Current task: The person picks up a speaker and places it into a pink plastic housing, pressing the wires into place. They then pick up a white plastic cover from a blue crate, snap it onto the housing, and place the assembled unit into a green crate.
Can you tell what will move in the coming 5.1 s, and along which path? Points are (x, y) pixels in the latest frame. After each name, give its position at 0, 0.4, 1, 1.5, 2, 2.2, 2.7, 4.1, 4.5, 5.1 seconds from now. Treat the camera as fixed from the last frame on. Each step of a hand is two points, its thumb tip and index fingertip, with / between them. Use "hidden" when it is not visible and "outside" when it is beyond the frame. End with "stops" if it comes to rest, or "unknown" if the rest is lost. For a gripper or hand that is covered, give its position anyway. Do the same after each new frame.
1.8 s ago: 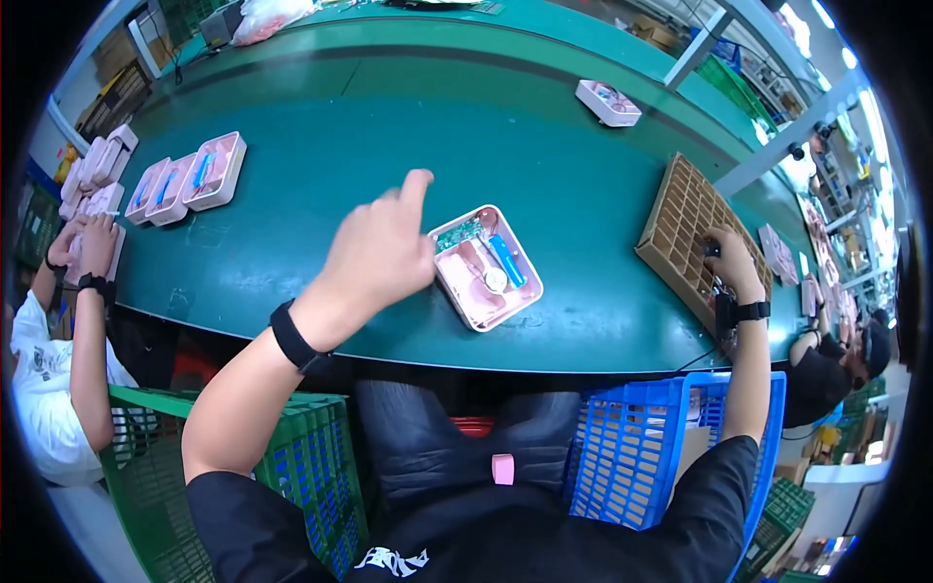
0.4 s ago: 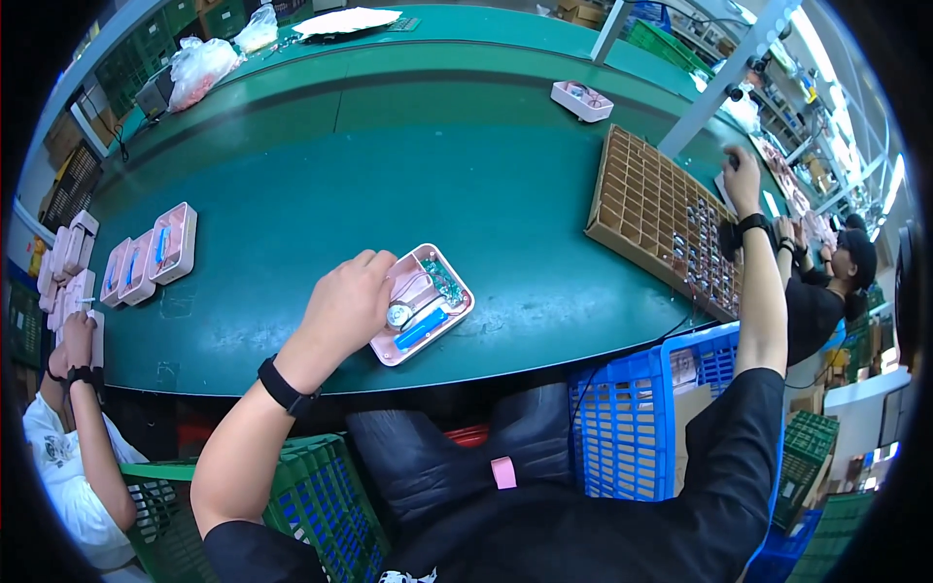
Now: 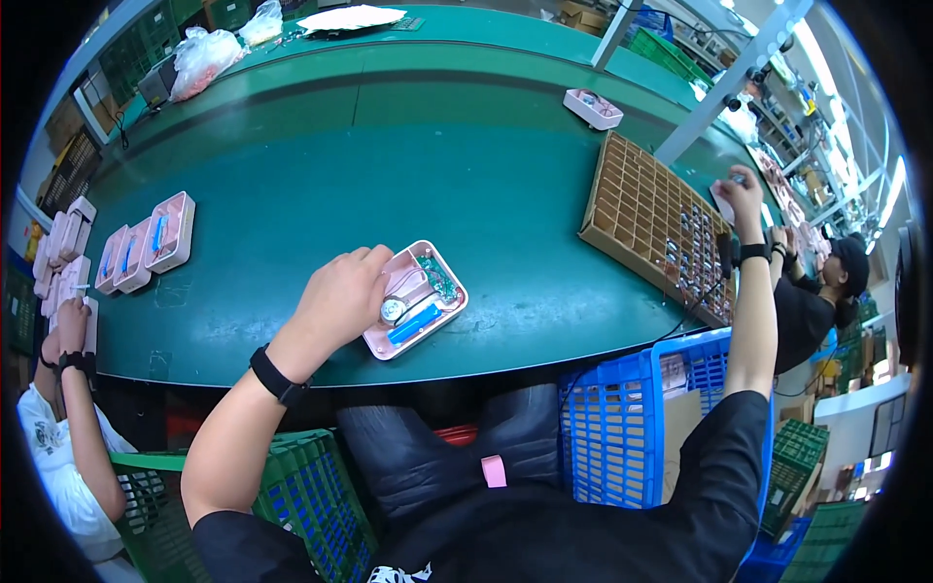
pink plastic housing with blue battery: (413, 300) (413, 300) (410, 300) (388, 293) (459, 284) (459, 284) (459, 284) (432, 312) (424, 324) (426, 336)
round black speaker with wires: (736, 179) (747, 182) (711, 234) (504, 225) (429, 284) (449, 301) (457, 301) (405, 291) (398, 303) (408, 308)
left hand: (380, 275)/(384, 263) (384, 277)/(384, 264) (380, 285)/(383, 267) (334, 277)/(331, 259) (402, 298)/(399, 269) (436, 319)/(434, 297) (440, 316)/(436, 296) (398, 292)/(395, 282) (397, 295)/(403, 289) (403, 309)/(406, 296)
right hand: (725, 180)/(725, 171) (733, 177)/(737, 167) (715, 228)/(717, 215) (508, 244)/(479, 231) (451, 253)/(410, 318) (473, 271)/(430, 319) (452, 298)/(411, 284) (464, 353)/(437, 247) (462, 355)/(429, 256) (462, 370)/(426, 281)

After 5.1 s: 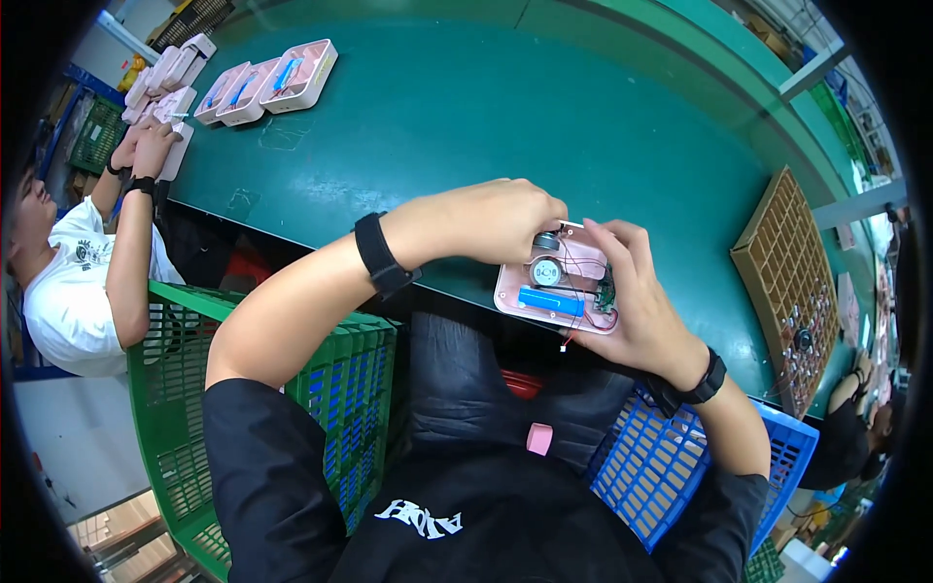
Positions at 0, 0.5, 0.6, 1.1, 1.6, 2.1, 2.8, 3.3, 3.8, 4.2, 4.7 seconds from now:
pink plastic housing with blue battery: (557, 278) (576, 274) (579, 275) (559, 228) (560, 228) (519, 231) (499, 230) (512, 231) (615, 104) (677, 10) (677, 10)
round black speaker with wires: (547, 240) (556, 224) (558, 221) (568, 202) (562, 200) (563, 199) (568, 201) (568, 198) hidden hidden hidden
left hand: (543, 240)/(549, 227) (544, 311)/(553, 276) (556, 311)/(583, 280) (571, 283)/(605, 276) (550, 263)/(554, 261) (546, 275)/(544, 266) (547, 268)/(553, 273) (547, 261)/(540, 262) (552, 187)/(600, 160) (489, 186)/(502, 155) (343, 96)/(332, 81)
right hand: (575, 330)/(589, 224) (603, 306)/(593, 288) (611, 291)/(602, 273) (627, 222)/(621, 202) (617, 244)/(614, 225) (607, 274)/(596, 260) (598, 281)/(598, 272) (597, 280)/(591, 267) (610, 164)/(597, 153) (740, 200)/(755, 185) (790, 323)/(803, 307)

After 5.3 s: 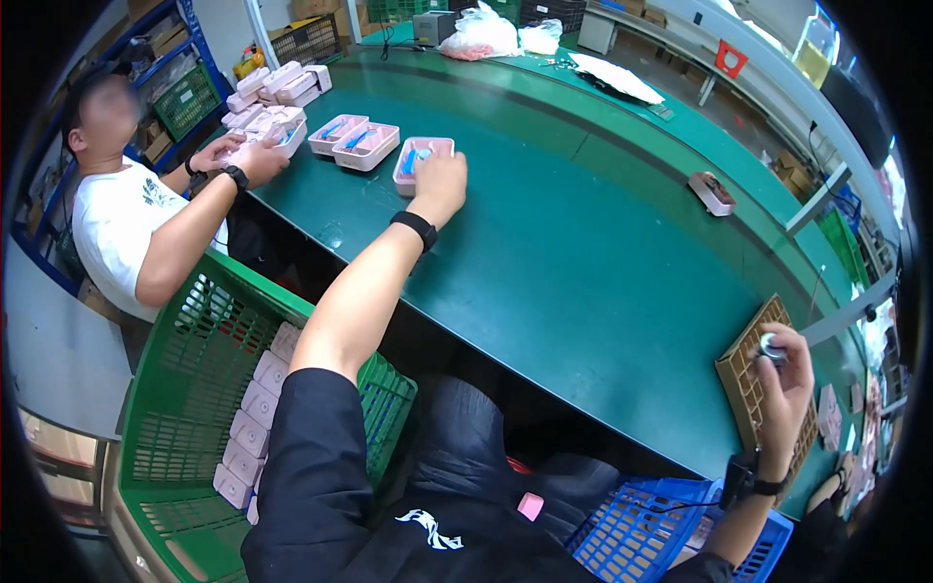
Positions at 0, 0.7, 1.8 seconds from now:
pink plastic housing with blue battery: (423, 165) (602, 325) (608, 350)
round black speaker with wires: (771, 348) (650, 335) (644, 338)
left hand: (452, 182)/(452, 168) (580, 326)/(597, 296) (569, 360)/(579, 344)
right hand: (759, 361)/(770, 338) (638, 353)/(651, 320) (636, 356)/(652, 318)

